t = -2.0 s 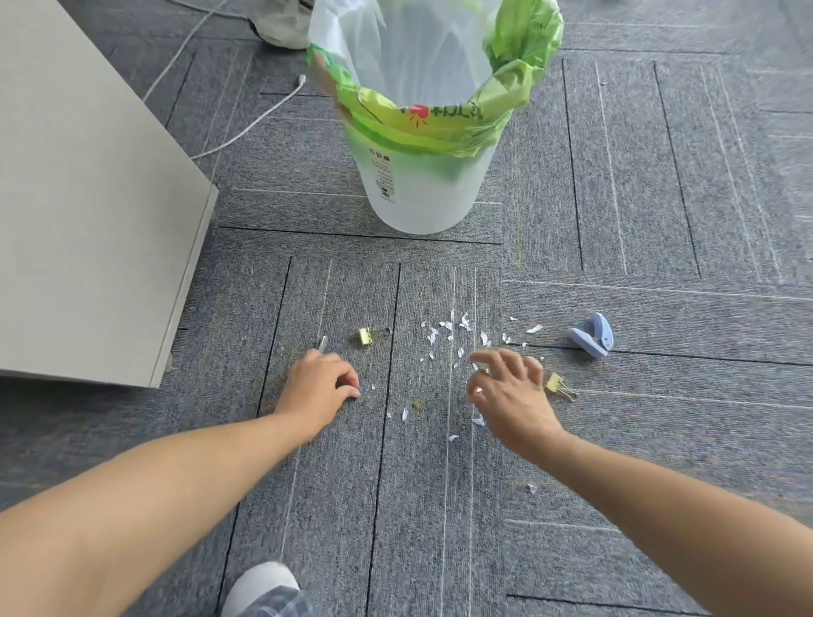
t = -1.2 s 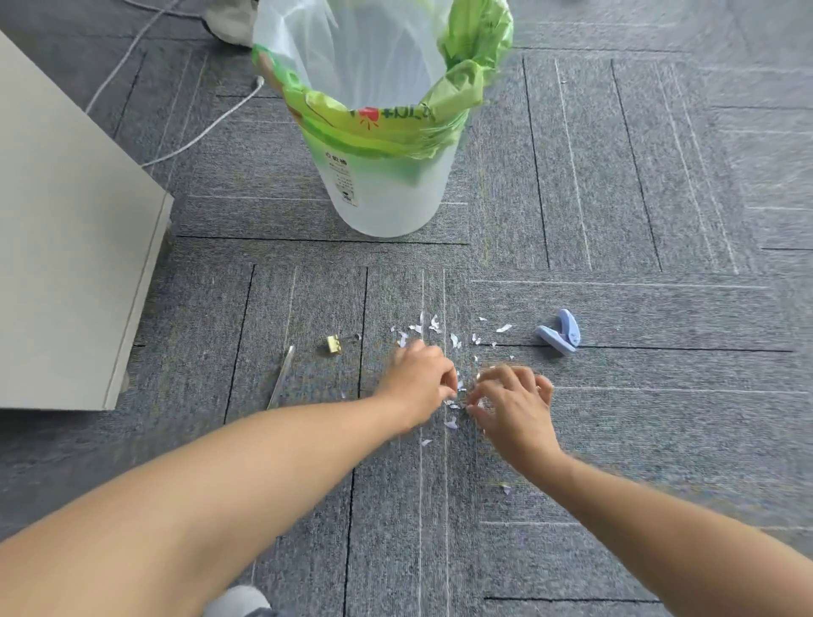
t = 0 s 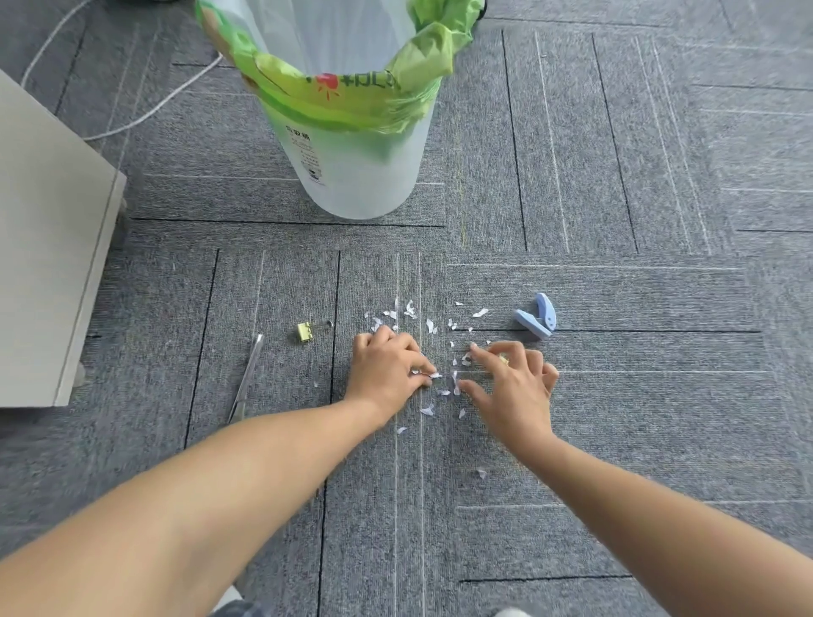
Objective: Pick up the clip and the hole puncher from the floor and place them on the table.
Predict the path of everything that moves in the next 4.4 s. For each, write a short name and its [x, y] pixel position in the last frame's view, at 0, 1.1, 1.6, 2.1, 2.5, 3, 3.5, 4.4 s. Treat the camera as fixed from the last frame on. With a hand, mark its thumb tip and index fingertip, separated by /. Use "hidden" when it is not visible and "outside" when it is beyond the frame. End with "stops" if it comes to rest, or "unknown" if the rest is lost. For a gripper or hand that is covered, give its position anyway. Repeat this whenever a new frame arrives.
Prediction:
white paper scraps: [434, 375] [435, 375] [437, 377] [413, 373] hidden hidden hidden hidden
white paper scraps: hidden hidden [470, 370] [468, 374] [442, 139] hidden hidden hidden
left hand: [438, 378]/[434, 364] [440, 377]/[432, 367] [442, 370]/[434, 365] [413, 366]/[405, 365] [381, 160]/[371, 156] [310, 28]/[308, 28] [403, 239]/[420, 172] [429, 389]/[427, 373]
right hand: [460, 378]/[474, 342] [456, 380]/[479, 360] [469, 366]/[475, 368] [463, 370]/[470, 368] [434, 149]/[445, 147] [388, 36]/[390, 46] [448, 230]/[442, 204] [455, 381]/[452, 369]

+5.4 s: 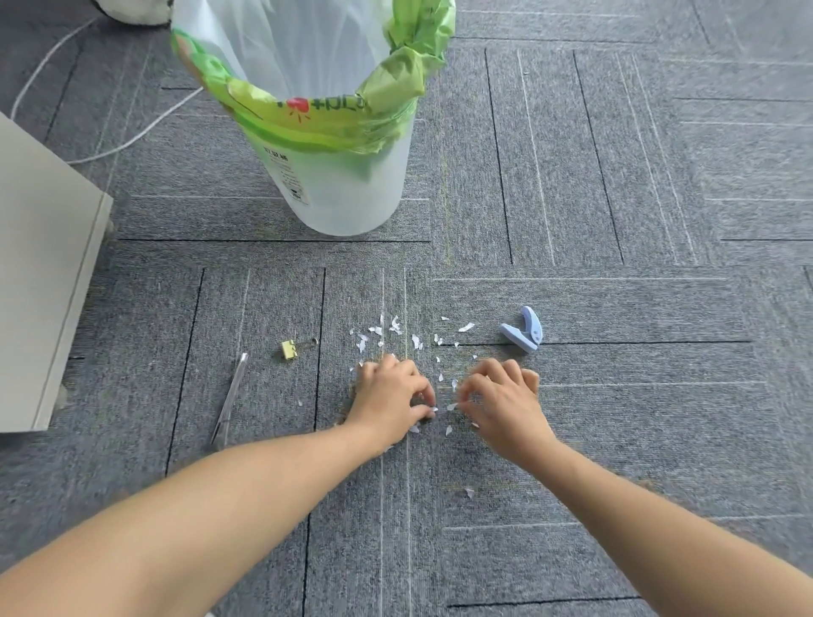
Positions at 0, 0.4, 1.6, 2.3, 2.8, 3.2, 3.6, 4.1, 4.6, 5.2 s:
white paper scraps: hidden hidden hidden hidden [361, 339] [360, 337] [361, 341] [360, 342] [360, 345] [318, 30]
white paper scraps: hidden hidden hidden hidden [395, 323] [394, 322] [392, 324] [392, 323] [407, 337] hidden
left hand: [443, 405]/[436, 398] [441, 402]/[431, 402] [258, 26]/[266, 25] [344, 291]/[346, 286] [377, 346]/[356, 318] [372, 337]/[361, 324] [370, 332]/[363, 327] [369, 331]/[364, 326] [370, 332]/[363, 336] [324, 16]/[309, 18]
right hand: [457, 401]/[462, 400] [460, 399]/[466, 398] [345, 32]/[343, 46] [396, 296]/[396, 287] [383, 329]/[394, 306] [387, 326]/[394, 312] [391, 319]/[395, 315] [395, 316]/[398, 315] [404, 328]/[410, 327] [333, 13]/[337, 14]

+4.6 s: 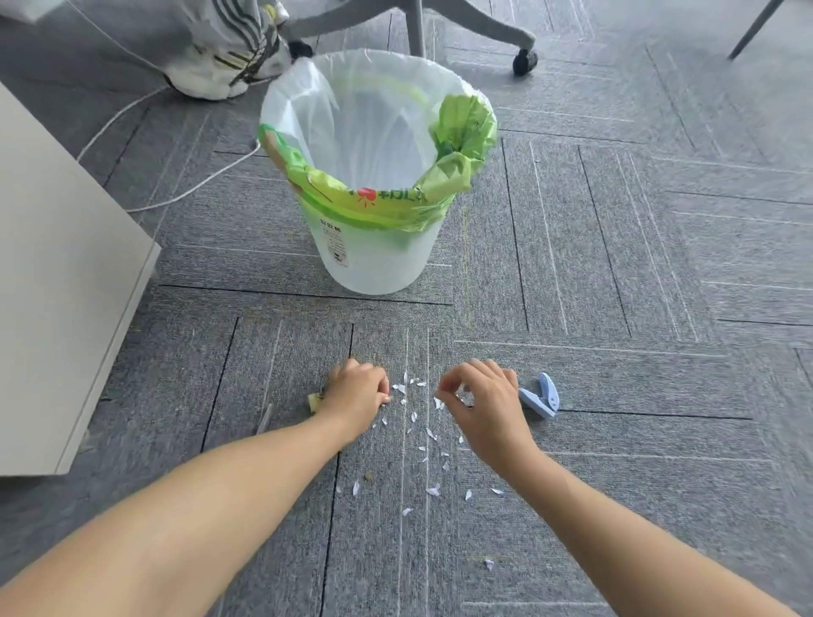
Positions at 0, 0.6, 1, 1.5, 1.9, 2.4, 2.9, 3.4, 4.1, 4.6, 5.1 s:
white paper scraps: [385, 402] [396, 143] hidden hidden hidden hidden hidden hidden hidden hidden hidden
white paper scraps: hidden hidden hidden hidden hidden [387, 387] [383, 386] [404, 382] [403, 384] [401, 385] [403, 392]
left hand: [395, 390]/[388, 393] [402, 132]/[390, 133] [367, 141]/[369, 120] [385, 339]/[390, 328] [389, 388]/[385, 374] [394, 381]/[378, 379] [385, 377]/[380, 381] [411, 371]/[405, 371] [413, 374]/[408, 368] [408, 370]/[401, 371] [406, 385]/[401, 385]
right hand: [436, 391]/[441, 389] [406, 128]/[408, 128] [414, 137]/[419, 140] [420, 355]/[416, 349] [420, 379]/[418, 366] [411, 376]/[417, 372] [427, 371]/[429, 371] [417, 378]/[426, 372] [447, 390]/[453, 391] [434, 401]/[441, 387] [436, 402]/[441, 399]

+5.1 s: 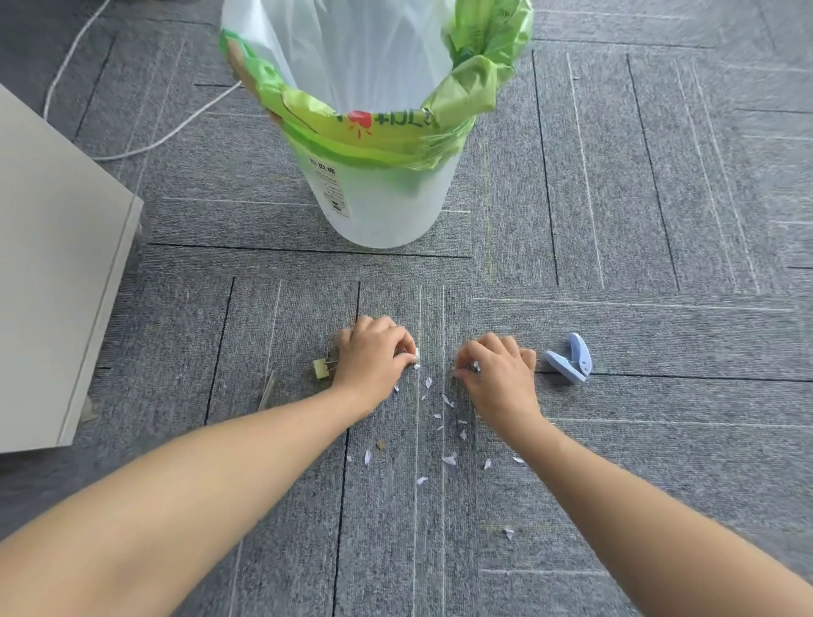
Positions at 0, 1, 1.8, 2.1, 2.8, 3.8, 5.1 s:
white paper scraps: [415, 356] [407, 356] [415, 373] hidden hidden hidden hidden
left hand: [419, 350]/[413, 349] [413, 364]/[406, 361] [425, 367]/[417, 363] [421, 359]/[417, 361] [367, 52]/[352, 42] [418, 421]/[417, 403] [447, 421]/[442, 408]
right hand: [453, 367]/[458, 363] [425, 381]/[434, 371] [428, 378]/[430, 377] [430, 375]/[427, 376] [412, 65]/[431, 54] [454, 476]/[454, 449] [448, 456]/[453, 457]

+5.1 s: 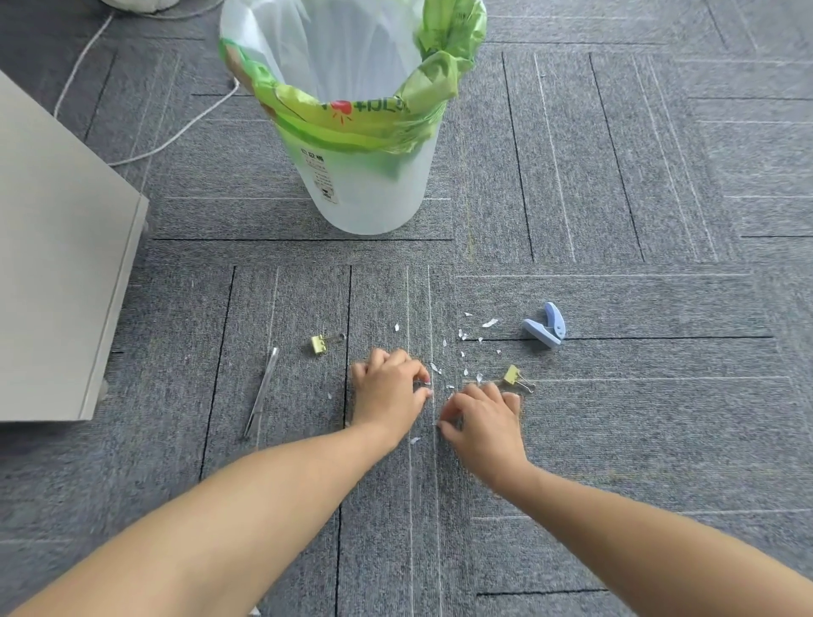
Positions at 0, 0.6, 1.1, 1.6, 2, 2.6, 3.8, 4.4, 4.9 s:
white paper scraps: [434, 369] [434, 369] [436, 369] [438, 369] [438, 372] [446, 345] [355, 0] hidden hidden
left hand: [435, 384]/[430, 373] [435, 381]/[430, 378] [440, 367]/[436, 358] [440, 365]/[435, 359] [442, 363]/[439, 359] [450, 338]/[445, 330] [356, 1]/outside [376, 34]/[374, 3] [456, 317]/[458, 318]
right hand: [438, 416]/[443, 417] [449, 397]/[459, 385] [443, 396]/[453, 381] [443, 390]/[453, 386] [454, 370]/[463, 368] [455, 351]/[467, 345] [377, 31]/[381, 21] [396, 18]/[396, 13] [498, 316]/[495, 307]

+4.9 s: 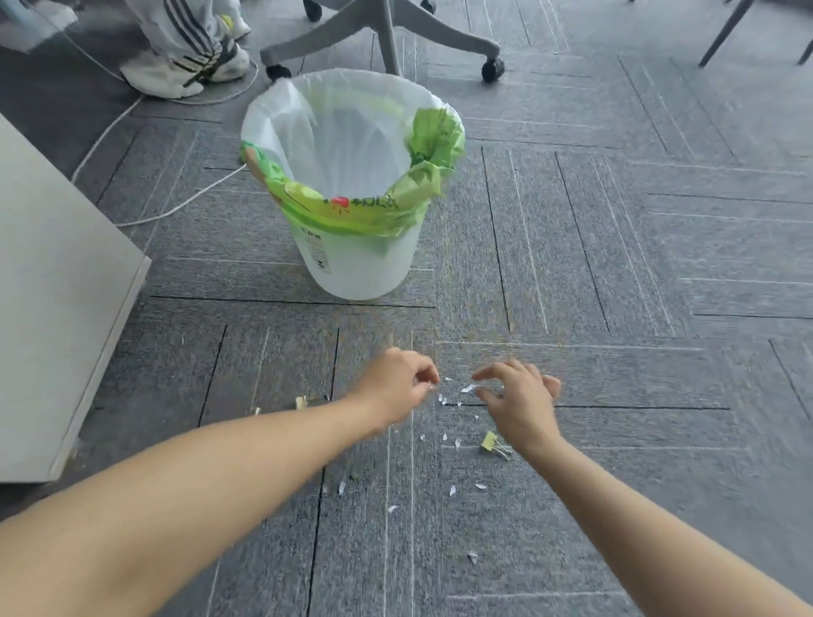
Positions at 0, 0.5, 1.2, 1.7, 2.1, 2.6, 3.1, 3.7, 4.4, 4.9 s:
white paper scraps: hidden hidden hidden [427, 397] [378, 389] [381, 395] [382, 394] hidden hidden hidden
left hand: [435, 383]/[438, 385] [452, 392]/[440, 383] [450, 392]/[442, 391] [431, 391]/[426, 391] [378, 387]/[374, 386] [384, 388]/[379, 386] [386, 388]/[379, 385] [385, 384]/[380, 386] [330, 125]/[345, 133] [340, 205]/[344, 179]
right hand: [475, 383]/[473, 375] [468, 390]/[467, 378] [466, 386]/[464, 384] [462, 392]/[460, 395] [462, 397]/[460, 397] [450, 379]/[450, 379] [445, 377]/[450, 377] [472, 385]/[457, 383] [392, 135]/[369, 136] [396, 212]/[393, 191]

